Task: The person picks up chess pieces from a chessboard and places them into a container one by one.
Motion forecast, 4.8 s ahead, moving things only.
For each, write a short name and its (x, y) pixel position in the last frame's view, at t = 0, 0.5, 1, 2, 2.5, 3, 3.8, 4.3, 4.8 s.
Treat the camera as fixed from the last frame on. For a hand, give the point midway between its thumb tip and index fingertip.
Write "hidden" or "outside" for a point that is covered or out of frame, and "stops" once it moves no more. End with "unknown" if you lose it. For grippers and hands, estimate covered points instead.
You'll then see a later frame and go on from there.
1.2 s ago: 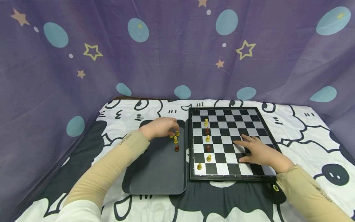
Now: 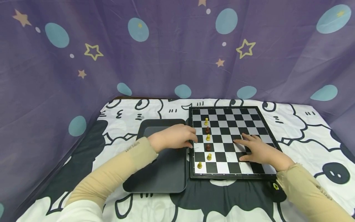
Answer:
yellow chess pawn: (200, 165) (200, 165) (200, 165) (200, 165) (200, 165) (200, 165) (197, 159) (188, 152) (177, 143)
left hand: (190, 147) (195, 157) (195, 161) (196, 165) (196, 166) (196, 166) (192, 161) (184, 154) (172, 145)

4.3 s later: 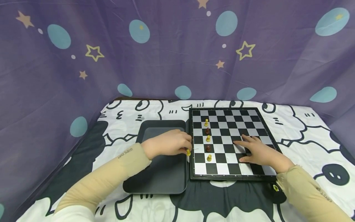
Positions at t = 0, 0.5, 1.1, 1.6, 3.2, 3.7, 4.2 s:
yellow chess pawn: (189, 152) (177, 144) (170, 146) (170, 142) stops
left hand: (184, 154) (172, 145) (167, 147) (166, 143) (167, 141) (170, 139) (174, 136)

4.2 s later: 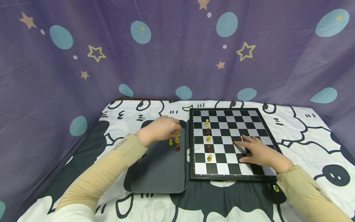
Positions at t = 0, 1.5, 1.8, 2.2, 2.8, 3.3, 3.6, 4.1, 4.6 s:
left hand: (174, 136) (205, 155) stops

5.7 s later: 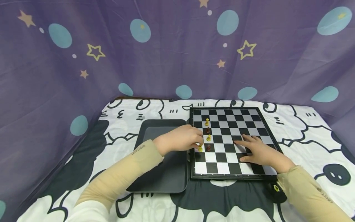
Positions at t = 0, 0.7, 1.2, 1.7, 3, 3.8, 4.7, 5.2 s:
yellow chess pawn: (200, 149) (182, 139) (175, 144) (172, 147) stops
left hand: (195, 149) (177, 138) (169, 145) (167, 149) (167, 150) (170, 145) (185, 142) (197, 144)

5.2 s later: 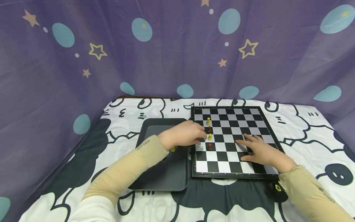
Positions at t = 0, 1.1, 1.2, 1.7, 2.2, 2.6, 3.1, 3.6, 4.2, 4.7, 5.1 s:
dark red chess pawn: (210, 147) (210, 147) (210, 147) (210, 147) (210, 147) (210, 147) (209, 147) (208, 147) (204, 145) (197, 144) (191, 144)
left hand: (198, 143) (205, 149) (204, 148) (205, 147) (206, 147) (206, 147) (205, 147) (203, 147) (199, 146) (192, 144) (186, 146)

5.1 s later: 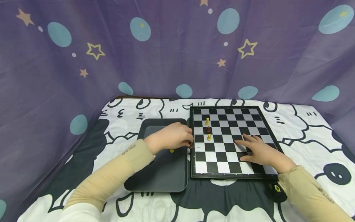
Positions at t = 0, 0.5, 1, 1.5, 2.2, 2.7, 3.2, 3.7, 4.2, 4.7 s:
dark red chess pawn: (190, 145) (184, 149) (180, 154) (180, 157) stops
left hand: (185, 146) (179, 150) (175, 155) (174, 157) (174, 158) (174, 153) (178, 150) (186, 146) (197, 139) (204, 139)

